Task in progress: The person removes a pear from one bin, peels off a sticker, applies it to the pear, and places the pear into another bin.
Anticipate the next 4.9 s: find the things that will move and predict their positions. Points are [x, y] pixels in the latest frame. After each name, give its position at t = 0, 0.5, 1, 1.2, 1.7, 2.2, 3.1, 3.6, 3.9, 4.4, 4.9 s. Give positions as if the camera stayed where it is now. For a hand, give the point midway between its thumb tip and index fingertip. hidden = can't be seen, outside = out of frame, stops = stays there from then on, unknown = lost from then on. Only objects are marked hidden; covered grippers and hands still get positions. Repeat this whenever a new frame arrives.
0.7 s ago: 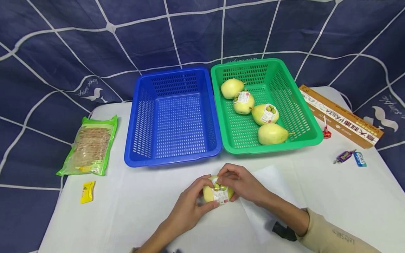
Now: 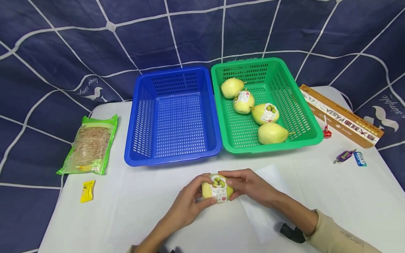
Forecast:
yellow-green pear with sticker: [217, 189] [217, 188] [216, 189] [217, 189] [217, 190] [217, 189] [218, 188] [233, 151] [246, 122] [254, 116] [257, 115]
left hand: [212, 196] [211, 195] [211, 196] [211, 197] [210, 198] [210, 196] [212, 194] [231, 149] [245, 116] [257, 110] [260, 108]
right hand: [220, 181] [218, 184] [218, 184] [218, 181] [245, 162] [293, 146] [297, 140] stops

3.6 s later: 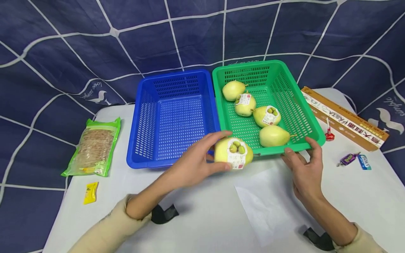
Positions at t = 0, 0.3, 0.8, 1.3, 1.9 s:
yellow-green pear with sticker: [233, 153] [246, 124] [255, 118] [258, 117] [258, 118]
left hand: [231, 151] [245, 119] [258, 112] [261, 110] [264, 112]

